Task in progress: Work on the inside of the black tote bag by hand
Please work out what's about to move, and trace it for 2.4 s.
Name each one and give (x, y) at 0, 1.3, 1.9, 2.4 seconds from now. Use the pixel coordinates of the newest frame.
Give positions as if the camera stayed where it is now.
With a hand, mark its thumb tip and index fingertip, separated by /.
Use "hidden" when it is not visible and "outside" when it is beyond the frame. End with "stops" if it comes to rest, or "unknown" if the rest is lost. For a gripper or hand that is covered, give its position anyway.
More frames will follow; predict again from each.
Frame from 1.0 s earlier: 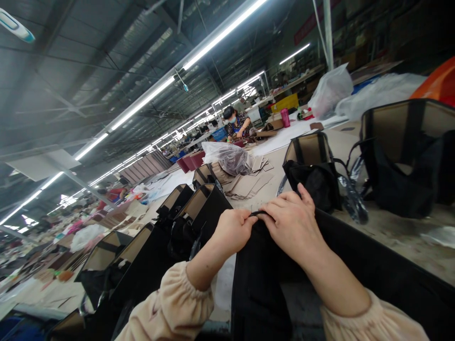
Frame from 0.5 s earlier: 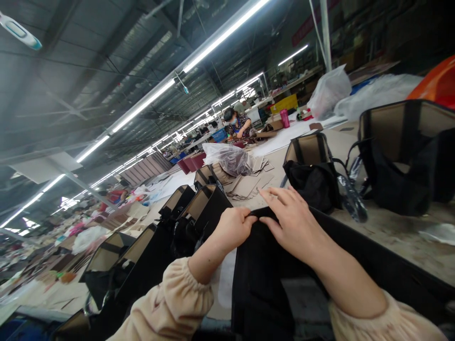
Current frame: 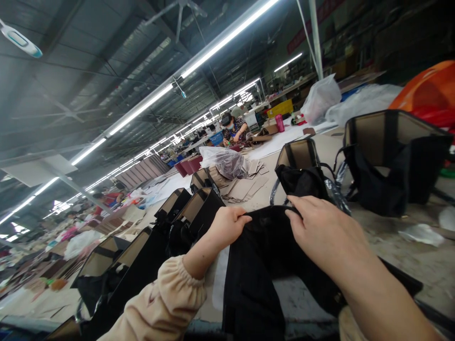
left hand: (251, 218)/(246, 226) (243, 224)/(236, 233) (250, 216)/(245, 223) (263, 208)/(264, 212)
right hand: (293, 210)/(288, 198) (278, 212)/(278, 211) (286, 216)/(290, 216) (297, 214)/(305, 222)

